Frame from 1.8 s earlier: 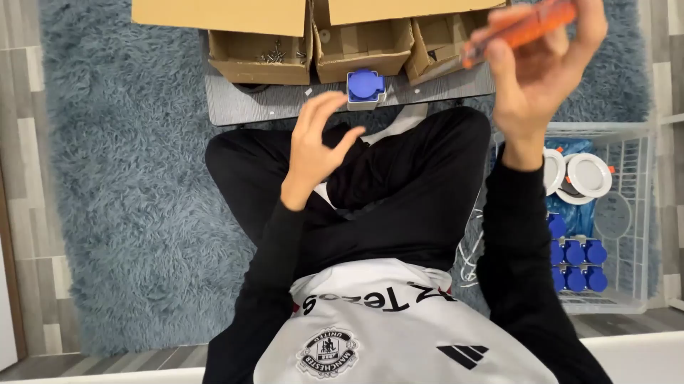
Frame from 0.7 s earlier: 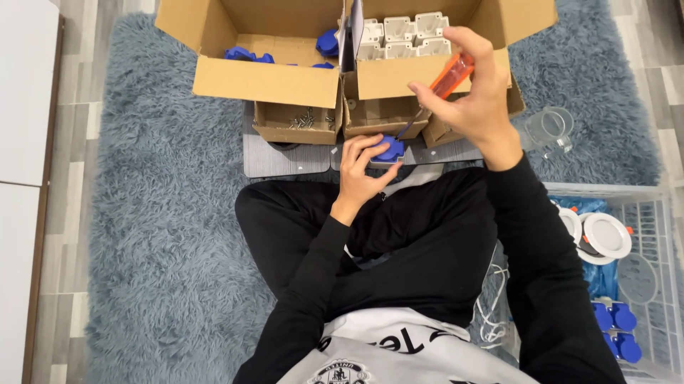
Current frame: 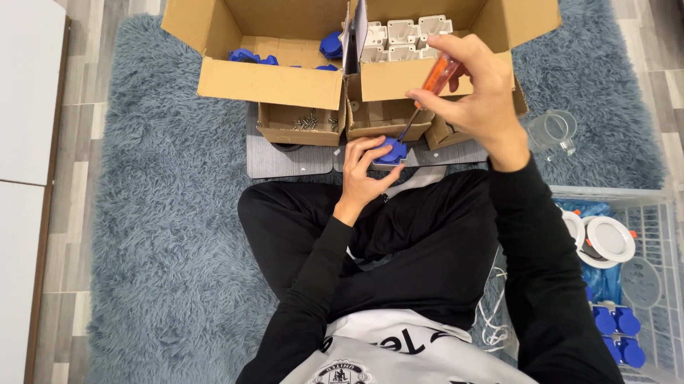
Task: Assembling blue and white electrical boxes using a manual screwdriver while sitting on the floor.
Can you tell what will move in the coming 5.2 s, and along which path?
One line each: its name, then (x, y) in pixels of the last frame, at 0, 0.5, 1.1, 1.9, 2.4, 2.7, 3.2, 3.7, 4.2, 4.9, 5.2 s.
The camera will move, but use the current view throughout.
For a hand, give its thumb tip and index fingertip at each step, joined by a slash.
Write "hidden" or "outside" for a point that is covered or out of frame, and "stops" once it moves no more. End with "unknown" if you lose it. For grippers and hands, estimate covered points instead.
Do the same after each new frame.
orange-handled screwdriver: (432, 85) (431, 88) (430, 87) (432, 87) (428, 88) (431, 89) (430, 90) (430, 98) (431, 92) (429, 102) (425, 96)
right hand: (410, 91)/(430, 40) (441, 102)/(427, 43) (394, 86)/(431, 38) (396, 86)/(430, 37) (417, 106)/(417, 49) (400, 83)/(431, 47) (421, 109)/(417, 50) (393, 98)/(418, 58) (413, 108)/(422, 56) (442, 117)/(417, 45) (411, 108)/(415, 62)

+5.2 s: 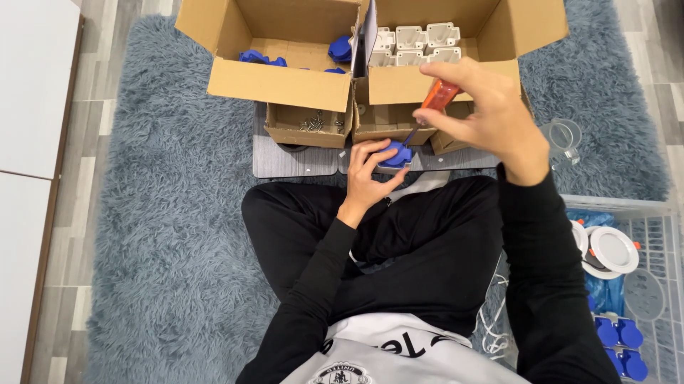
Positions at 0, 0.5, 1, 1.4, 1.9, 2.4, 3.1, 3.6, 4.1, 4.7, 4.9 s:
orange-handled screwdriver: (435, 101) (436, 102) (439, 99) (441, 103) (410, 107) (367, 114) (373, 112) (367, 116) (368, 118) (422, 107) (422, 108)
left hand: (403, 169)/(395, 152) (404, 169)/(395, 151) (404, 169)/(395, 151) (404, 169)/(395, 151) (407, 166)/(398, 151) (406, 167)/(395, 155) (343, 152)/(329, 135) (333, 144)/(318, 128) (331, 144)/(320, 130) (318, 120)/(315, 112) (325, 122)/(319, 109)
right hand: (420, 113)/(427, 68) (428, 117)/(421, 59) (413, 100)/(432, 66) (433, 116)/(437, 62) (401, 113)/(424, 82) (357, 123)/(369, 97) (367, 117)/(378, 87) (361, 122)/(370, 99) (364, 123)/(371, 105) (433, 106)/(454, 89) (434, 107)/(455, 91)

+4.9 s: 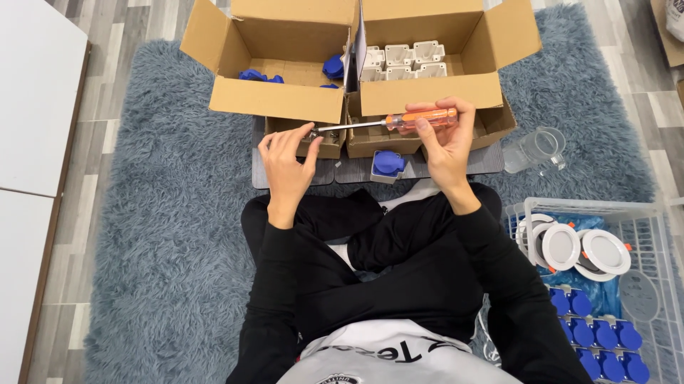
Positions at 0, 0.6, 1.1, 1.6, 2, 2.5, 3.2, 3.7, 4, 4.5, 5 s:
orange-handled screwdriver: (411, 119) (416, 119) (426, 124) (448, 129) (478, 126) (447, 134) (444, 135) (433, 137) (441, 136) (434, 135) (432, 133)
small metal screw: (315, 131) (318, 132) (315, 137) (337, 162) (382, 173) (391, 173) hidden hidden hidden hidden hidden
left hand: (321, 137)/(315, 125) (317, 132)/(318, 129) (316, 139)/(318, 135) (340, 165)/(341, 160) (384, 190)/(379, 159) (399, 181)/(391, 163) stops
right hand: (422, 118)/(440, 103) (428, 117)/(446, 102) (437, 123)/(457, 107) (450, 129)/(479, 98) (482, 120)/(533, 89) (446, 140)/(473, 104) (424, 131)/(450, 100) (425, 154)/(431, 107) (403, 135)/(443, 99) (429, 153)/(428, 102) (414, 138)/(422, 99)

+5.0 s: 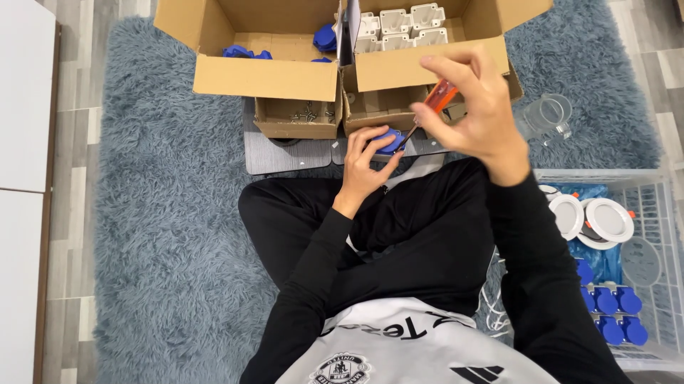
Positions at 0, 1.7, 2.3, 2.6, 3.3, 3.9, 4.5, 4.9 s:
orange-handled screwdriver: (436, 100) (428, 102) (425, 108) (424, 120) (437, 91) (362, 106) (366, 105) (376, 104)
left hand: (398, 153)/(393, 138) (398, 153)/(393, 138) (401, 155)/(393, 137) (401, 153)/(394, 136) (404, 151)/(396, 135) (386, 153)/(377, 139) (313, 116)/(306, 104) (308, 119)/(301, 108)
right hand: (416, 106)/(425, 62) (407, 110)/(414, 59) (402, 119)/(405, 80) (422, 133)/(404, 94) (427, 93)/(468, 54) (353, 113)/(366, 89) (360, 110)/(371, 90) (372, 104)/(389, 85)

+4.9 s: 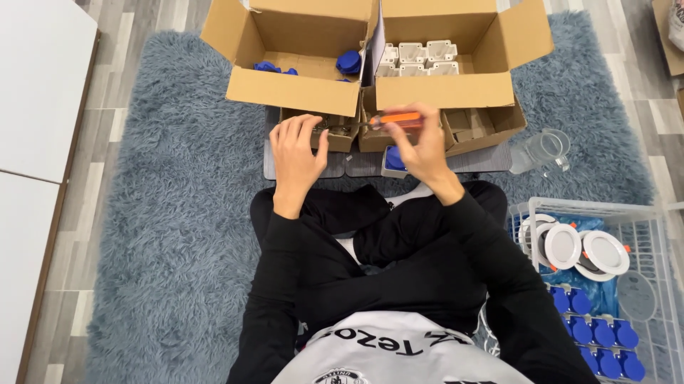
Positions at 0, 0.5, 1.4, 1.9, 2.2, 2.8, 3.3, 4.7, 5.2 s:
orange-handled screwdriver: (393, 121) (431, 116) (448, 119) (465, 129) (409, 163) (339, 126) (372, 125) (392, 125) (400, 126)
small metal screw: hidden (335, 123) (338, 122) (357, 160) (367, 169) (379, 181) (395, 165) hidden hidden
left hand: (327, 130)/(322, 120) (334, 125)/(334, 118) (334, 124)/(332, 118) (366, 166)/(360, 151) (404, 176)/(408, 149) (356, 143)/(326, 108) (383, 140)/(365, 106) (403, 132)/(405, 100) (404, 132)/(414, 103)
right hand: (389, 121)/(406, 105) (441, 115)/(462, 102) (463, 116)/(484, 105) (470, 129)/(501, 98) (388, 174)/(407, 134) (388, 184)/(402, 156) (388, 182)/(402, 162) stops

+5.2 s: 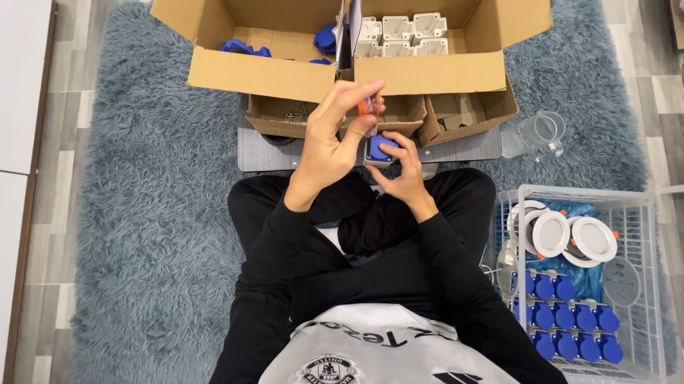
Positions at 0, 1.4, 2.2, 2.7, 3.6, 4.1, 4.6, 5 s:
orange-handled screwdriver: (369, 109) (374, 117) (369, 111) (374, 113) (377, 120) (373, 113) (375, 112) (259, 95)
left hand: (374, 116)/(383, 82) (370, 118)/(386, 87) (378, 120)/(383, 81) (375, 117)/(388, 84) (378, 123)/(392, 92) (384, 126)/(389, 87) (381, 126)/(388, 80) (288, 100)/(231, 63)

